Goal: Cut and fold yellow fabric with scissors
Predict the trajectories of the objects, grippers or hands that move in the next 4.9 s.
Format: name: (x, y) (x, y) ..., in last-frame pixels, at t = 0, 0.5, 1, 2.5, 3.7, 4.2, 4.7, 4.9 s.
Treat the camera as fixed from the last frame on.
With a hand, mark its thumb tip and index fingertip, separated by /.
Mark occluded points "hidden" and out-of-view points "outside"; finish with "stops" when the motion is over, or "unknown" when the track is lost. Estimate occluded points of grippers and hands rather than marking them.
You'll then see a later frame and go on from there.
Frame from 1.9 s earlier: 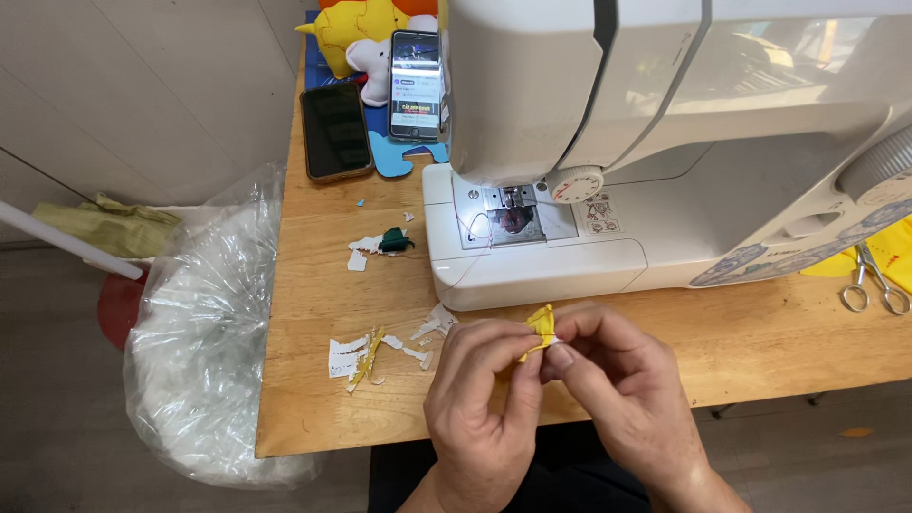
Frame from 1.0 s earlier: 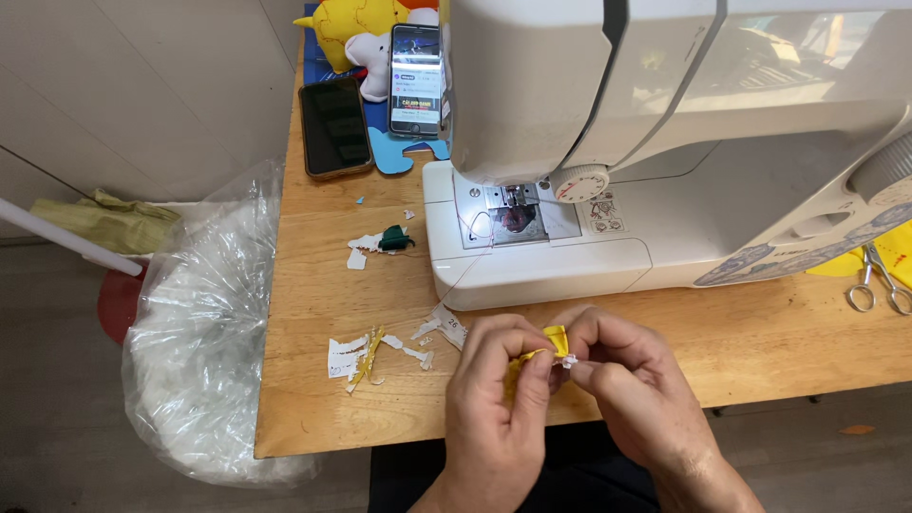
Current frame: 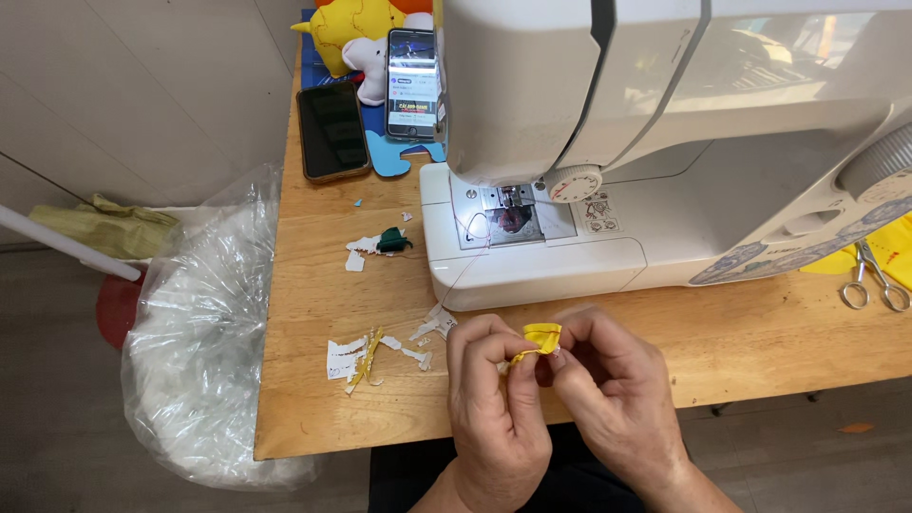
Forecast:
small stitched yellow fabric piece: (540, 339) (529, 325) (541, 366) (525, 354) (566, 364) (560, 348) (561, 363) (582, 366)
left hand: (519, 359)/(528, 346) (534, 341)/(532, 334) (551, 372)/(552, 369) (498, 325)/(481, 279) (443, 307)/(435, 326) (547, 359)/(542, 360) (530, 368)/(535, 370) (434, 332)/(444, 337)
right hand: (552, 351)/(556, 361) (580, 356)/(586, 371) (644, 315)/(644, 292) (556, 371)/(542, 378) (586, 358)/(573, 367) (575, 372)/(557, 355) (572, 370)/(559, 368) (605, 360)/(584, 341)

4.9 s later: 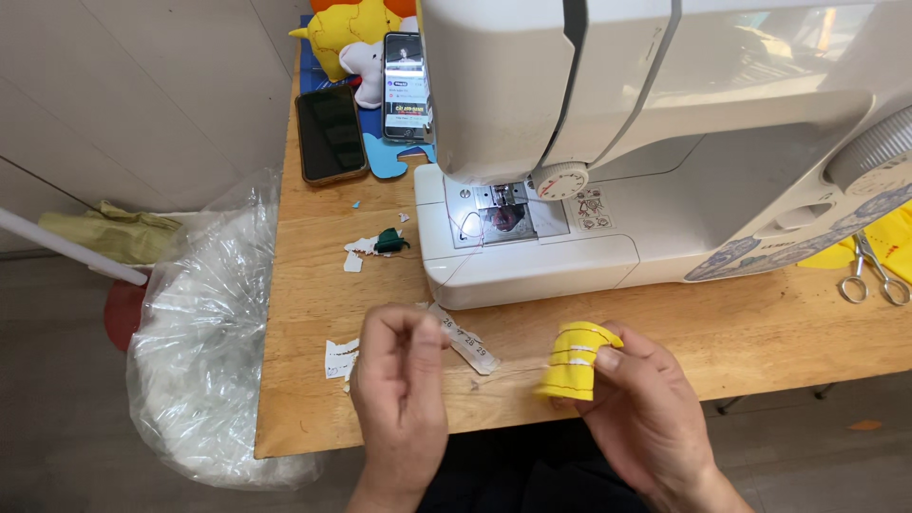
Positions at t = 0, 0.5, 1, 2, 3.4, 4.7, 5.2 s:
small stitched yellow fabric piece: (576, 361) (573, 369) (571, 379) (572, 362) (511, 358) (552, 350) (575, 357)
left hand: (426, 327)/(436, 332) (562, 369)/(558, 352) (548, 377)/(548, 380) (553, 373)/(549, 378) (502, 357)/(489, 305) (541, 367)/(529, 359) (432, 323)/(425, 330)
right hand: (598, 354)/(578, 335) (594, 372)/(565, 367) (573, 357)/(565, 389) (585, 339)/(571, 372) (563, 368)/(586, 288) (568, 364)/(597, 370) (590, 359)/(614, 352)

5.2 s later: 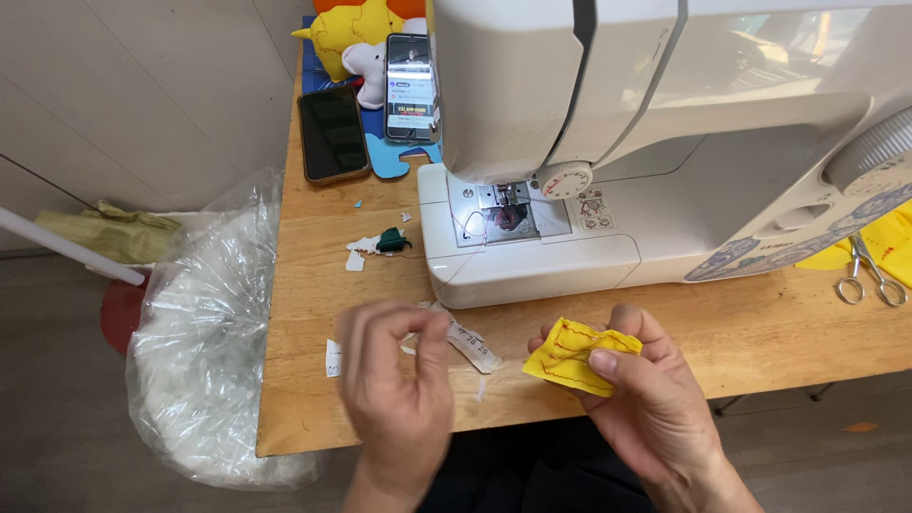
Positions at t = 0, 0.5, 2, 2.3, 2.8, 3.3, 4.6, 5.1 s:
small stitched yellow fabric piece: (579, 356) (540, 349) (577, 338) (571, 336) (583, 357) (607, 375) (693, 308) (673, 321)
left hand: (439, 321)/(431, 328) (513, 333)/(516, 336) (562, 344)/(578, 324) (572, 350)/(585, 325) (588, 366)/(603, 349) (420, 326)/(427, 335) (598, 382)/(603, 361) (671, 384)/(651, 302)
right hand: (594, 358)/(618, 351) (587, 341)/(590, 357) (614, 364)/(617, 356) (593, 351)/(591, 348) (627, 358)/(612, 282) (615, 373)/(613, 369) (715, 303)/(710, 301) (694, 318)/(690, 304)

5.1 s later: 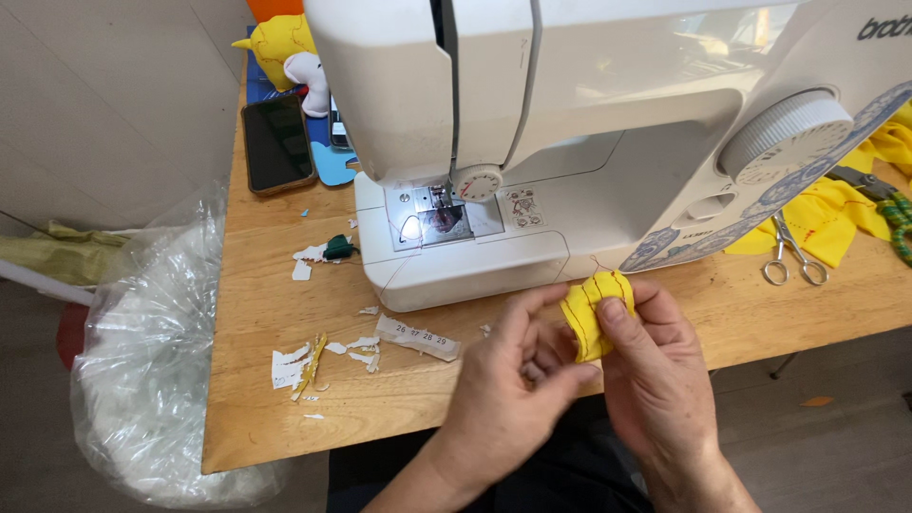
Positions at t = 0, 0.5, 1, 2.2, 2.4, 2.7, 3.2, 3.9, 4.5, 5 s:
small stitched yellow fabric piece: (596, 312) (611, 302) (610, 357) (563, 393) (558, 392) (549, 388) (560, 385) (533, 390) (546, 384) (547, 381)
loose yellow fabric scrap: (815, 218) (815, 218) (815, 218) (815, 218) (815, 218) (815, 218) (815, 218) (827, 216) (850, 213) (850, 213)
left hand: (593, 373)/(572, 295) (413, 370)/(429, 368) (581, 366)/(581, 342) (561, 402)/(552, 297) (553, 404)/(547, 295) (543, 395)/(529, 295) (554, 392)/(547, 296) (530, 393)/(527, 301) (544, 391)/(543, 292) (542, 388)/(544, 286)
right hand: (613, 308)/(610, 295) (629, 301)/(623, 283) (618, 352)/(608, 282) (821, 257)/(835, 263) (836, 238)/(842, 240) outside (734, 208)/(719, 178) (761, 210)/(753, 206) (742, 183)/(745, 180) (813, 153)/(818, 169)

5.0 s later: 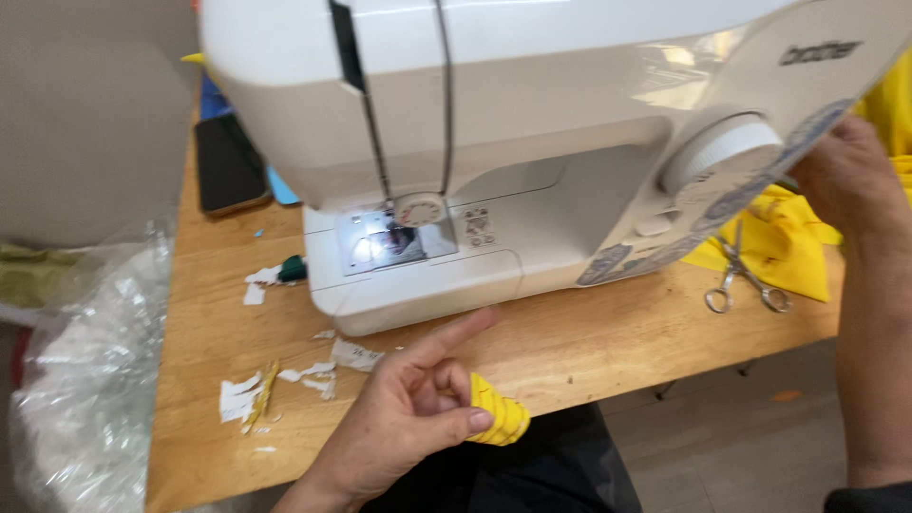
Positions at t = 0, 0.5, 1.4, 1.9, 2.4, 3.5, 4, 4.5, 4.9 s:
small stitched yellow fabric piece: (497, 412) (505, 418) (503, 421) (502, 412) (489, 414) (493, 425) (492, 433) (487, 485) (485, 460)
black thread snips: hidden (786, 211) (786, 211) (786, 211) (786, 211) hidden hidden hidden (579, 315)
loose yellow fabric scrap: (777, 239) (777, 239) (777, 239) (777, 239) (777, 239) hidden (762, 201) stops
left hand: (491, 420)/(496, 312) (502, 425)/(504, 318) (497, 428)/(498, 322) (495, 416)/(498, 319) (484, 420)/(487, 321) (483, 434)/(495, 320) (483, 431)/(492, 319) (478, 455)/(514, 348) (479, 452)/(473, 409)
right hand: (761, 166)/(767, 181) (721, 188)/(735, 152) (693, 196)/(706, 188) (751, 270)/(765, 247) (788, 246)/(795, 239) unknown

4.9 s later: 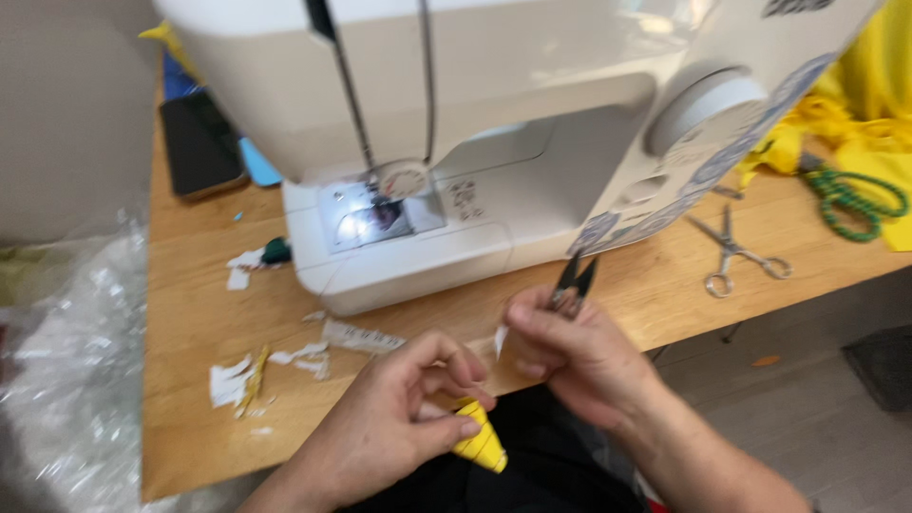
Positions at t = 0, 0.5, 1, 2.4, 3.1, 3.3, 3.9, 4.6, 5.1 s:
small stitched yellow fabric piece: (480, 436) (437, 405) (429, 392) (458, 360) (447, 401) (464, 412) (447, 420) (426, 426) (429, 444)
black thread snips: (571, 286) (664, 288) (687, 379) (537, 355) (580, 347) (561, 419) (571, 363) (520, 412) (482, 413)
left hand: (474, 429)/(467, 386) (431, 401)/(421, 350) (426, 372)/(427, 331) (411, 341)/(427, 329) (446, 366)/(453, 377) (461, 372)/(467, 385) (455, 397)/(470, 380) (453, 399)/(450, 408) (461, 420)/(459, 429)
right hand: (511, 319)/(515, 325) (599, 296)/(601, 302) (611, 330)/(603, 326) (483, 358)/(468, 368) (528, 372)/(528, 318) (487, 395)/(492, 380) (514, 377)/(512, 375) (544, 410)/(498, 422) (496, 409)/(486, 448)

